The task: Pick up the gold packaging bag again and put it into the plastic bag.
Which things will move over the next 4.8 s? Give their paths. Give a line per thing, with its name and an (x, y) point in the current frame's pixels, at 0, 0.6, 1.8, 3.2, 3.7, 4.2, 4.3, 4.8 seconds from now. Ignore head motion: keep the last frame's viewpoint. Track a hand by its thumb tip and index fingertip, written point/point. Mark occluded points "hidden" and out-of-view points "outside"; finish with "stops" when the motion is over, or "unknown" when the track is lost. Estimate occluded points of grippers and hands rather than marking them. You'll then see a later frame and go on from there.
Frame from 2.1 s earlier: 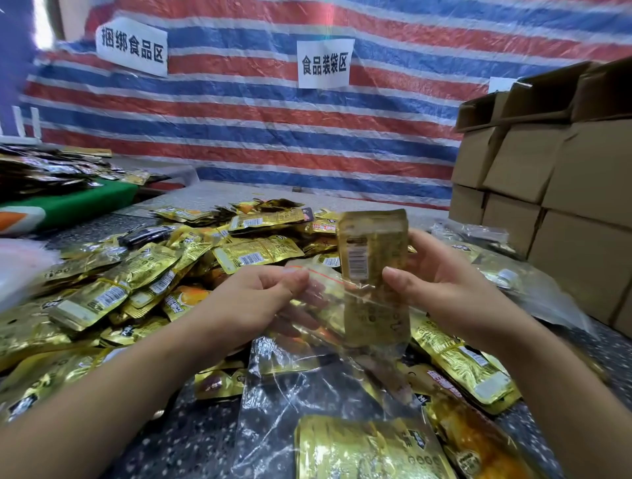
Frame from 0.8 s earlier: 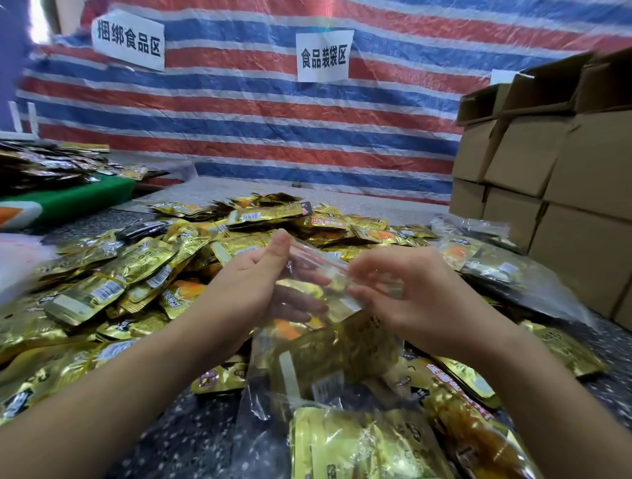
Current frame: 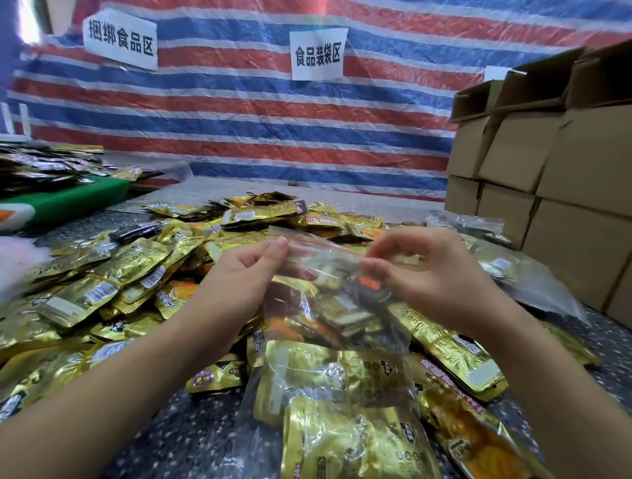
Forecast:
left hand: (287, 240)/(314, 259) (282, 237)/(303, 252) (273, 234)/(295, 247) (265, 225)/(294, 249) (263, 229)/(275, 254) (267, 235)/(277, 248) stops
right hand: (357, 265)/(360, 268) (362, 271)/(364, 283) (369, 267)/(355, 257) (289, 239)/(303, 257) (274, 233)/(283, 250) (268, 232)/(283, 251) stops

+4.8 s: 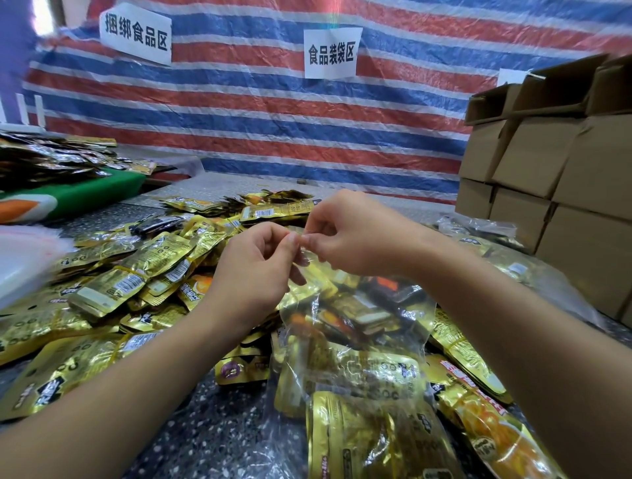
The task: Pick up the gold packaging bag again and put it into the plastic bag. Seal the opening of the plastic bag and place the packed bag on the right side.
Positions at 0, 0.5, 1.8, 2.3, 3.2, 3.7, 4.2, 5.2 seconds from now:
clear zip plastic bag: (357, 356) (356, 356) (346, 354) (346, 352) (360, 343) (354, 314) (557, 220) (547, 262)
bundle of gold packets: (380, 438) (380, 438) (369, 434) (364, 433) (365, 423) (356, 398) (479, 200) (487, 241)
bundle of gold packets: (353, 371) (353, 372) (343, 368) (340, 366) (350, 354) (336, 336) (518, 206) (529, 253)
left hand: (291, 232)/(301, 249) (293, 233)/(303, 248) (285, 224)/(298, 252) (277, 221)/(291, 249) (316, 237)/(332, 265) (298, 212)/(311, 233) (294, 213)/(308, 233) (300, 235)/(310, 275)
right hand: (297, 233)/(307, 249) (297, 237)/(308, 249) (395, 265)/(408, 281) (401, 258)/(416, 272) (404, 275)/(374, 277) (363, 352)/(341, 337) (488, 215)/(469, 209) (408, 238)/(419, 264)

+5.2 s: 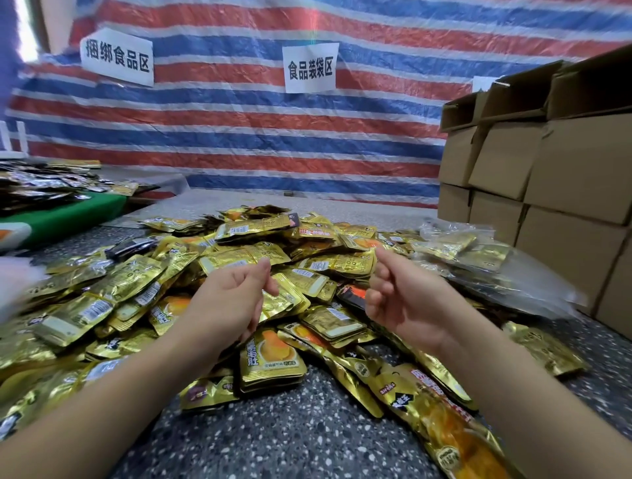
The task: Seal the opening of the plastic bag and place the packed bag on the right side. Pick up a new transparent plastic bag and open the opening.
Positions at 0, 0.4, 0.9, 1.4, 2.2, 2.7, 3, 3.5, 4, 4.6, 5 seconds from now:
clear zip plastic bag: hidden hidden hidden outside outside (205, 292) (243, 309) (279, 302) (341, 307) (342, 299) (341, 287)
left hand: (263, 253)/(276, 293) (222, 219)/(224, 233) (10, 302)/outside outside (11, 266)/(12, 250) (291, 236)/(303, 230) (323, 284)/(340, 271) (379, 328)/(382, 292) (341, 272)/(330, 296) (361, 305)/(328, 318) (350, 313)/(325, 324)
right hand: (373, 250)/(382, 275) (351, 269)/(361, 308) (340, 271)/(357, 328) (338, 275)/(358, 329) (337, 276)/(355, 331) (342, 279)/(342, 311) (364, 266)/(351, 301) (370, 283)/(354, 295) (351, 282)/(342, 285) (338, 286)/(326, 293) (334, 294)/(329, 306)

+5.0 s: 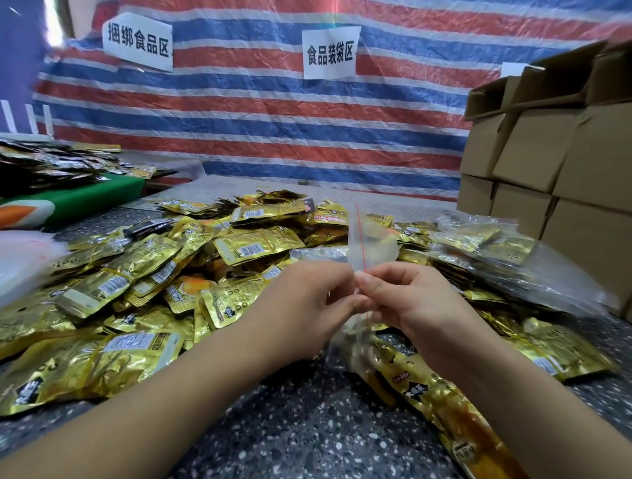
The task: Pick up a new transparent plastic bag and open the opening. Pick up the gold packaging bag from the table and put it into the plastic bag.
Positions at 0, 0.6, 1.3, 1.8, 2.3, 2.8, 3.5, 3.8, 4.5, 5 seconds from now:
clear zip plastic bag: (359, 272) (366, 284) (369, 280) (372, 296) (351, 307) (366, 303) (385, 314) (379, 328) (376, 327) (373, 324)
bundle of gold packets: (259, 244) (259, 244) (259, 244) (259, 244) (245, 244) (310, 138) (418, 211) (391, 260) (397, 269) (403, 293)
left hand: (368, 298)/(342, 308) (339, 264)/(347, 267) (368, 295)/(336, 309) (344, 253)/(316, 293) (342, 281)/(305, 303) (339, 283)/(311, 302) (344, 293)/(335, 312) (346, 288)/(342, 306) (348, 249)/(347, 236) (342, 265)/(353, 289)
right hand: (352, 278)/(346, 290) (400, 265)/(406, 286) (408, 262)/(419, 271) (402, 221)/(395, 234) (262, 262)/(236, 231) (307, 142)/(301, 140) (419, 224)/(400, 199) (399, 274)/(380, 247) (398, 279)/(377, 261) (401, 287)/(394, 290)

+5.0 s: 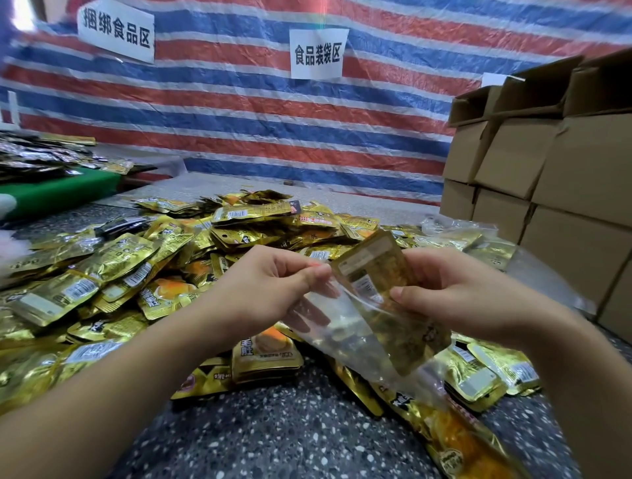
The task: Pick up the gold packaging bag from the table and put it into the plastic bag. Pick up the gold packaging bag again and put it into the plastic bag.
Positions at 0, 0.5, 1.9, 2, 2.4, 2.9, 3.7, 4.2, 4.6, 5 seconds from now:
clear zip plastic bag: (360, 331) (359, 329) (315, 315) (312, 319) (311, 336) (301, 341) (311, 331) (308, 333) stops
bundle of gold packets: (391, 299) (361, 304) (302, 372) (305, 374) (307, 390) (300, 389) (306, 387) (306, 390) stops
bundle of gold packets: (255, 211) (255, 211) (255, 211) (255, 211) (255, 211) (248, 205) (415, 194) (399, 197) (425, 177) (404, 192)
left hand: (329, 270)/(340, 294) (322, 244)/(341, 259) (281, 210)/(298, 234) (276, 223)/(295, 240) (278, 243)/(291, 256) (277, 240)/(289, 255) (303, 243)/(320, 256) (305, 239)/(314, 254) (304, 242)/(306, 253) (306, 241)/(310, 248)
right hand: (389, 293)/(381, 295) (360, 299)/(362, 278) (332, 211)/(338, 231) (329, 182)/(330, 217) (271, 214)/(250, 187) (263, 214)/(253, 205) (422, 197)/(400, 188) (398, 215)/(388, 190) (422, 185)/(415, 166) (399, 205)/(399, 178)

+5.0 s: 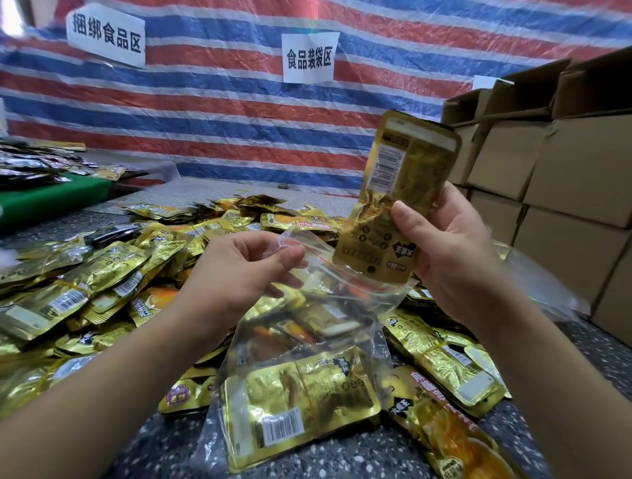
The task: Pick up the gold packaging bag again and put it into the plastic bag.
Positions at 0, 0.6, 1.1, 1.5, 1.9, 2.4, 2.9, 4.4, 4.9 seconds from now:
clear zip plastic bag: (304, 344) (302, 349) (303, 352) (307, 354) (303, 352) (295, 327) (296, 327) (307, 353) (310, 360)
bundle of gold packets: (301, 405) (300, 409) (302, 412) (304, 416) (300, 415) (282, 387) (289, 385) (301, 423) (300, 429)
bundle of gold packets: (397, 198) (348, 249) (353, 280) (354, 297) (345, 310) (316, 307) (304, 305) (315, 345) (309, 348)
left hand: (300, 247)/(304, 254) (302, 243)/(314, 262) (302, 243)/(326, 266) (308, 253)/(328, 276) (295, 232)/(316, 265) (251, 212)/(283, 236) (274, 221)/(296, 259) (279, 240)/(294, 253) (275, 235)/(285, 247)
right hand: (393, 209)/(392, 182) (348, 266)/(340, 229) (352, 290)/(337, 272) (336, 264)/(333, 271) (330, 257)/(339, 276) (339, 250)/(342, 259) (352, 247)/(341, 224) (309, 252)/(310, 224) (283, 241)/(287, 252)

